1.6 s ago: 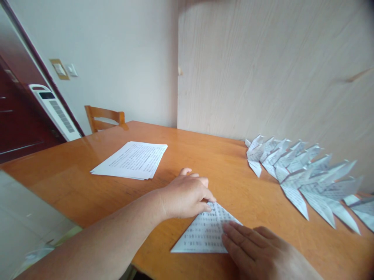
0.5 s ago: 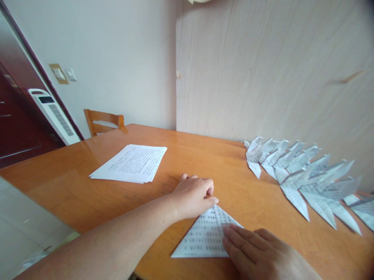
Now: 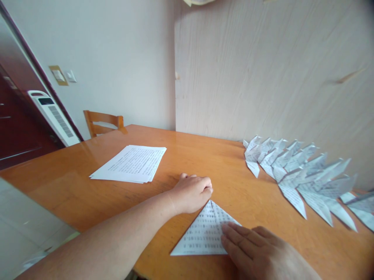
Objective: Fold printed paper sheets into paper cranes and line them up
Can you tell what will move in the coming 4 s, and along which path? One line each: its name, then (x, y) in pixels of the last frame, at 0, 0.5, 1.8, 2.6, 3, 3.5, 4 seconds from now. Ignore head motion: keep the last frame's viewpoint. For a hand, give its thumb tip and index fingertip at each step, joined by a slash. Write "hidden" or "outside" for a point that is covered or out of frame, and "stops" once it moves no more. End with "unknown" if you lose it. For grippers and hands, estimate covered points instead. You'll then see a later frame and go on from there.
left hand: (212, 188)/(208, 195) (215, 196)/(208, 196) (208, 205)/(223, 214) (211, 215)/(221, 218) stops

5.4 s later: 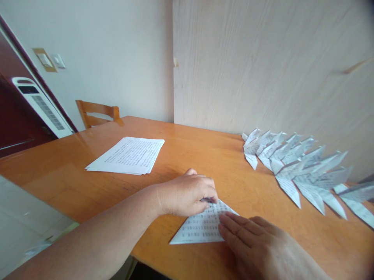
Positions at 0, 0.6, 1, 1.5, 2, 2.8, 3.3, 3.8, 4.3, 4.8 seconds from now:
folded printed paper sheet: (208, 225) (208, 223) (208, 222) (208, 222) (208, 223) (209, 226) (212, 228) (217, 227) (213, 228) (213, 227)
left hand: (209, 205)/(218, 208) (209, 206)/(217, 204) (209, 206)/(216, 196) (211, 207)/(213, 203) (211, 207)/(214, 200) (221, 217)/(211, 206) (222, 222)/(210, 207) stops
right hand: (233, 245)/(218, 232) (233, 245)/(219, 232) (234, 243)/(218, 231) (235, 243)/(219, 232) (236, 243)/(218, 232) (235, 248)/(219, 230) (244, 255)/(221, 233) (236, 214)/(224, 208) (227, 225)/(219, 205) (227, 207)/(221, 212)

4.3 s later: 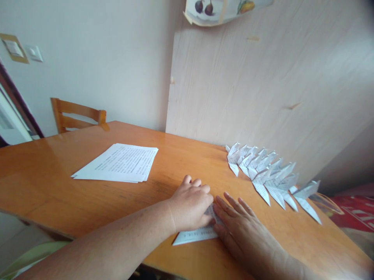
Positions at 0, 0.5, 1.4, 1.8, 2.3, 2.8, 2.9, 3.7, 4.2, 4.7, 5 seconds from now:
left hand: (216, 220)/(205, 208) (215, 221)/(205, 208) (213, 220)/(204, 198) (214, 221)/(209, 199) (214, 222)/(211, 199) (215, 222)/(207, 206) stops
right hand: (220, 224)/(212, 208) (219, 209)/(214, 214) (216, 213)/(207, 205) (216, 210)/(206, 208) (218, 211)/(208, 210) (230, 218)/(217, 216) (234, 221)/(219, 217) (253, 232)/(234, 226) (261, 240)/(246, 239) unknown

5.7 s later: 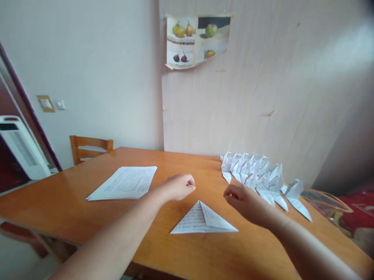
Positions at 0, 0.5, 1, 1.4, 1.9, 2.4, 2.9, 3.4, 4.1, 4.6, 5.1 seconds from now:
folded printed paper sheet: (202, 220) (201, 221) (199, 221) (200, 220) (199, 220) (205, 217) (205, 216) (207, 219) (200, 204) (195, 193) (199, 186)
left hand: (194, 187)/(194, 187) (199, 206)/(195, 199) (201, 216)/(196, 204) (197, 203)/(197, 200) (197, 201)/(198, 199) (205, 197)/(204, 191) (204, 196)/(204, 197) (209, 196)/(205, 199) (200, 183)/(196, 187) (192, 174)/(188, 179) (193, 170)/(190, 176)
right hand: (229, 197)/(228, 202) (212, 210)/(216, 212) (210, 220)/(215, 214) (209, 220)/(214, 214) (209, 221)/(213, 213) (204, 202)/(212, 211) (204, 201)/(210, 211) (208, 199)/(211, 207) (217, 200)/(219, 205) (224, 191)/(224, 198) (215, 190)/(211, 197)

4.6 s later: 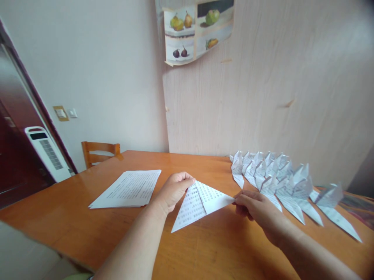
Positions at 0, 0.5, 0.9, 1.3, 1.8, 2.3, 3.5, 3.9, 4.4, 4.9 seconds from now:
folded printed paper sheet: (200, 202) (206, 194) (213, 197) (213, 196) (213, 197) (217, 189) (210, 194) (214, 194) (219, 187) (231, 185)
left hand: (196, 180)/(193, 185) (198, 175)/(195, 182) (203, 177)/(201, 184) (195, 172)/(201, 182) (204, 177)/(202, 184) (209, 182)/(208, 188) (197, 177)/(195, 184) (200, 176)/(197, 184) (201, 173)/(200, 180) (204, 176)/(208, 179)
right hand: (236, 200)/(237, 208) (225, 199)/(220, 207) (221, 200)/(225, 213) (222, 201)/(226, 214) (222, 200)/(226, 213) (224, 196)/(226, 209) (224, 198)/(225, 211) (223, 196)/(231, 203) (230, 193)/(230, 207) (233, 191)/(224, 189)

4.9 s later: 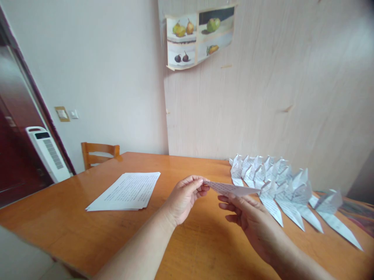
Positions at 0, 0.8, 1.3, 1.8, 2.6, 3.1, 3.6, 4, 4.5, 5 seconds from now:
folded printed paper sheet: (231, 190) (235, 197) (229, 186) (219, 181) (222, 190) (222, 188) (223, 193) (225, 199) (224, 209) (222, 208)
left hand: (203, 180)/(207, 183) (213, 192)/(217, 185) (212, 186)/(216, 180) (204, 179)/(208, 182) (210, 185)/(213, 187) (208, 184)/(210, 183) (212, 187)/(212, 189) (218, 198)/(221, 199) (219, 197)/(221, 194) (218, 195)/(222, 196)
right hand: (232, 195)/(223, 193) (230, 203)/(223, 196) (227, 200)/(220, 195) (224, 200)/(218, 200) (237, 189)/(232, 193) (238, 189)/(237, 192) (240, 190)/(243, 181) (233, 201)/(232, 186) (231, 203)/(226, 201) (230, 202)/(227, 202)

